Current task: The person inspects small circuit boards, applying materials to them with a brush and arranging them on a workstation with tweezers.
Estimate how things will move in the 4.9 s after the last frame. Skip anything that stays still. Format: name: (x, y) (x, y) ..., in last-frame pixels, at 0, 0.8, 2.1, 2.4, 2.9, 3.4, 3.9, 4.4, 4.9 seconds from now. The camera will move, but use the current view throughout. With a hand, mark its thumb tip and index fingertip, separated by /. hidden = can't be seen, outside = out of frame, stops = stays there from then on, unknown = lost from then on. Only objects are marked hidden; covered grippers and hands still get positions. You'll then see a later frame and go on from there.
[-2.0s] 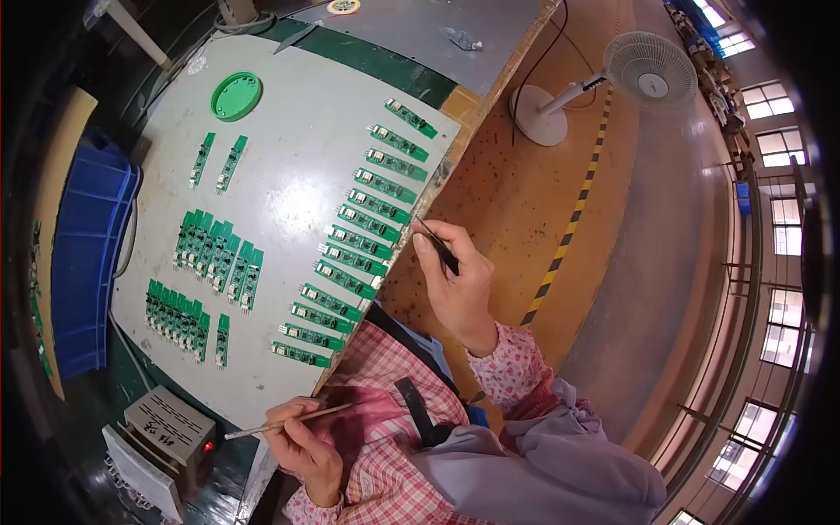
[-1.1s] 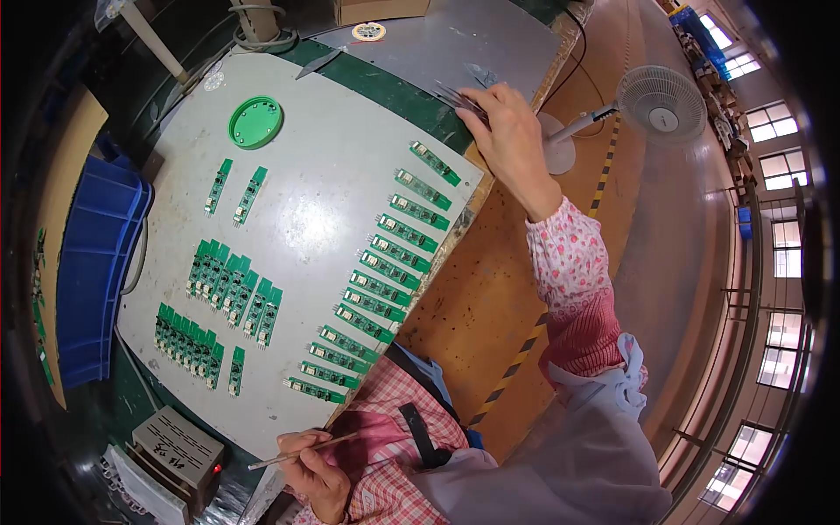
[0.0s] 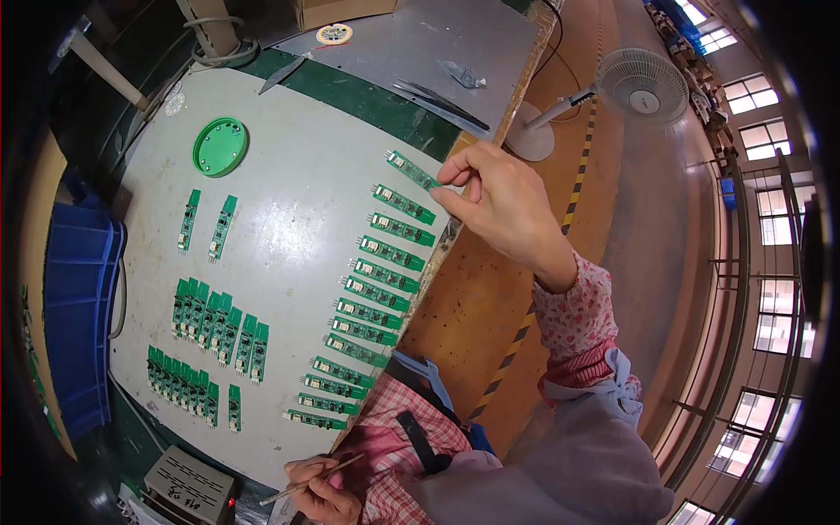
thin wooden brush: (312, 479) (313, 479) (295, 500) (315, 499) (315, 496) stops
small green circuit board: (413, 171) (417, 352) (345, 500) (346, 498) (347, 492) (346, 491) (354, 492) stops
left hand: (309, 476)/(313, 468) (312, 477)/(320, 467) (330, 510)/(315, 490) (347, 508)/(333, 487) (346, 501)/(332, 486) (343, 499)/(335, 482) (358, 506)/(339, 486) stops
right hand: (442, 193)/(453, 179) (487, 349)/(476, 358) (370, 513)/(365, 496) (374, 504)/(366, 488) (370, 492)/(364, 481) (373, 494)/(363, 484) (380, 486)/(370, 475) stops

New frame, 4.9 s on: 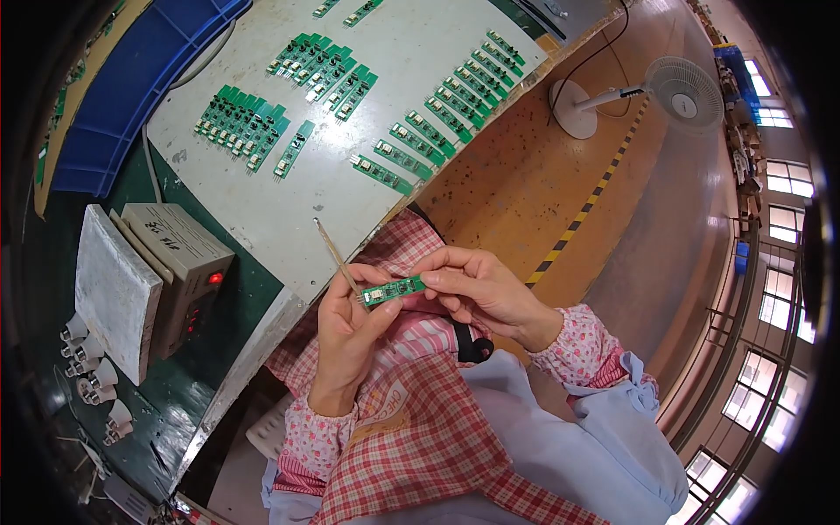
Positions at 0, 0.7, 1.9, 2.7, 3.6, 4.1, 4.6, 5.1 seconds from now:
thin wooden brush: (349, 278) (353, 278) (329, 356) (282, 462) (282, 455) (284, 442) (357, 353) (375, 300)
small green circuit board: (392, 289) (397, 291) (370, 240) (251, 416) (254, 402) (273, 385) (524, 115) (518, 52)
left hand: (401, 304)/(382, 275) (403, 304)/(385, 277) (343, 360)/(367, 352) (286, 464)/(285, 468) (286, 456)/(283, 459) (288, 447)/(294, 445) (368, 352)/(367, 350) (386, 296)/(384, 304)
right hand: (428, 274)/(412, 273) (429, 271)/(413, 276) (404, 272)/(389, 255) (275, 430)/(291, 434) (278, 420)/(285, 418) (298, 405)/(297, 394) (536, 140)/(531, 139) (540, 62)/(543, 63)

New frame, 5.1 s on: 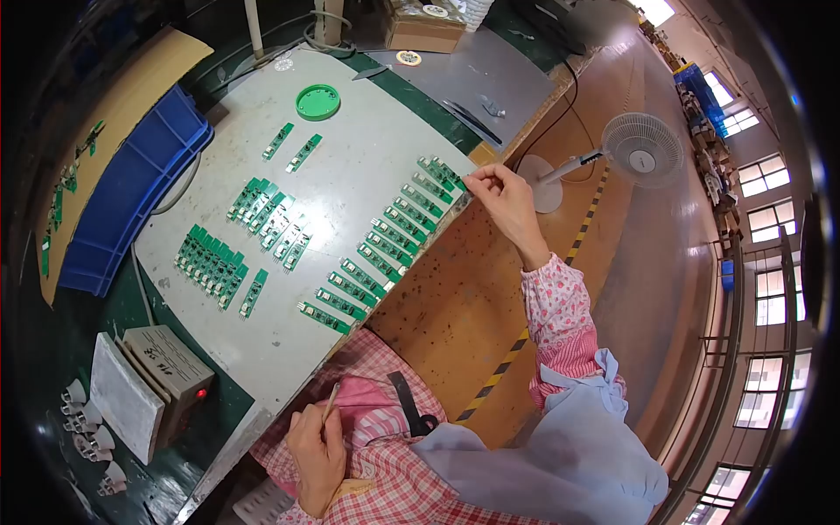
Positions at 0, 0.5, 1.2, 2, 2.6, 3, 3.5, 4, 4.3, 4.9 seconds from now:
small green circuit board: (449, 173) (447, 172) (445, 172) (444, 174) (442, 176) (442, 176) (438, 175) (436, 176) stops
right hand: (468, 181)/(474, 179) (449, 200)/(460, 168) (446, 196)/(458, 170) (452, 203)/(456, 173) (439, 222)/(462, 164) (431, 225)/(464, 159) (421, 242)/(455, 170) (412, 254)/(449, 171) (404, 264)/(440, 171) (404, 245)/(438, 161)

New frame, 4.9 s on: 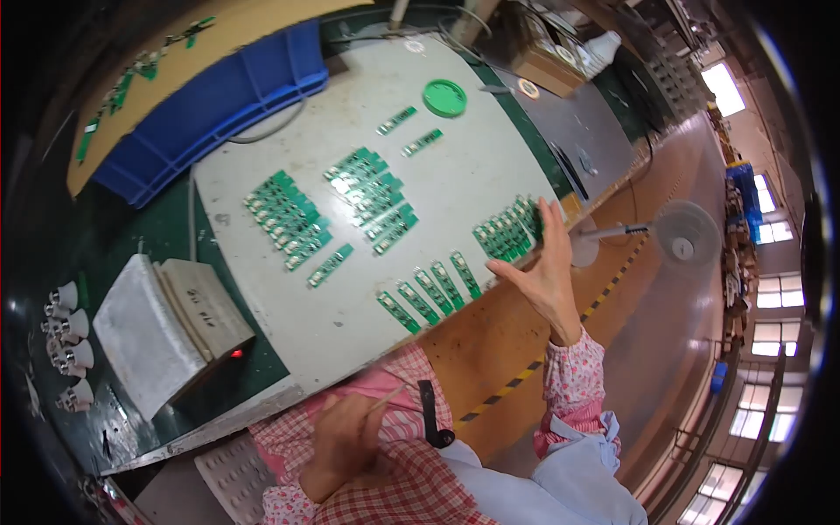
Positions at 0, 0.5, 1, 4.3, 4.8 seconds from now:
bunch of green circuit boards: (507, 232) (520, 223) (527, 212) hidden hidden
right hand: (491, 265)/(545, 200) (503, 249)/(555, 196) (513, 234)/(560, 191) unknown

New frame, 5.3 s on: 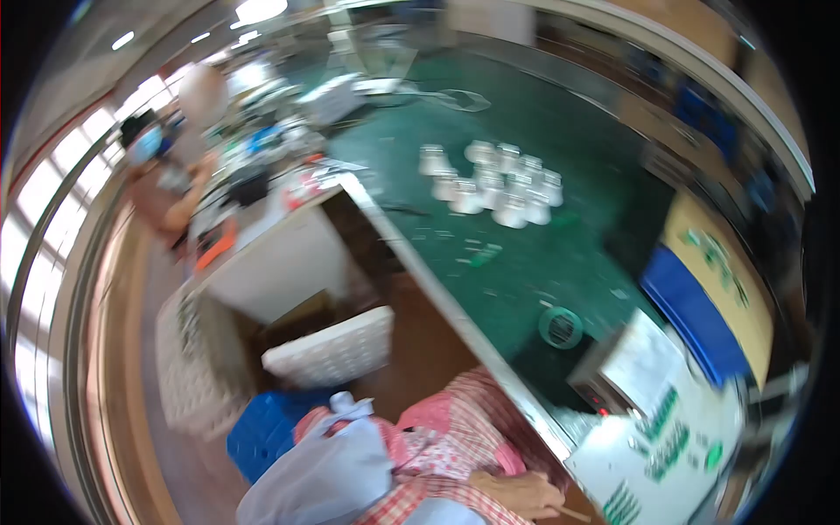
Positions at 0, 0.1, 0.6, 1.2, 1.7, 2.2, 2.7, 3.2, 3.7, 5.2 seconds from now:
thin wooden brush: hidden (556, 509) (551, 507) (553, 509) (558, 498) (553, 502) (548, 522) (546, 521) (547, 516) outside
bunch of green circuit boards: hidden hidden outside (716, 508) (771, 329) (762, 322) (754, 315) stops
small green circuit board: hidden hidden (634, 519) (634, 519) (634, 519) (634, 519) (634, 519) (635, 520) (638, 522) outside

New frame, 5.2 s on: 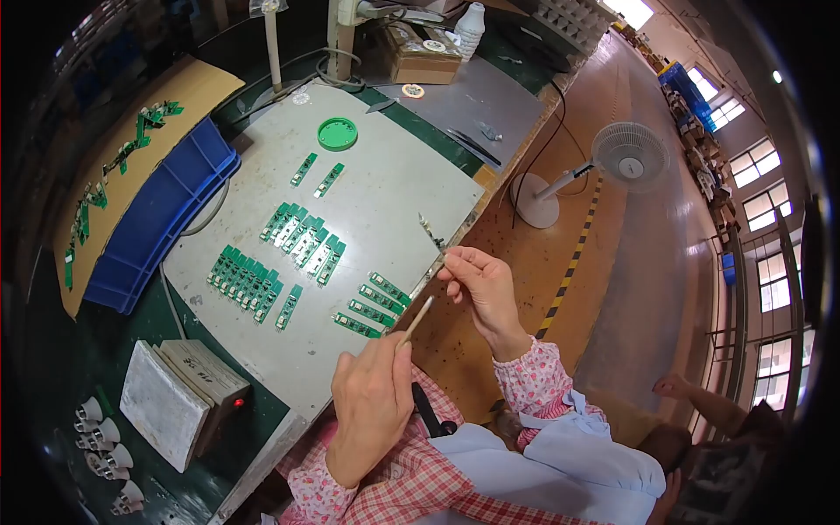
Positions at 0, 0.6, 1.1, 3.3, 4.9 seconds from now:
thin wooden brush: (404, 337) (404, 304) (401, 310) hidden hidden
small green circuit board: (432, 234) (424, 250) (421, 254) hidden hidden
left hand: (402, 348)/(407, 341) (402, 312)/(395, 309) (400, 317)/(393, 317) unknown
right hand: (450, 256)/(443, 257) (448, 271)/(454, 258) (445, 274)/(455, 261) unknown

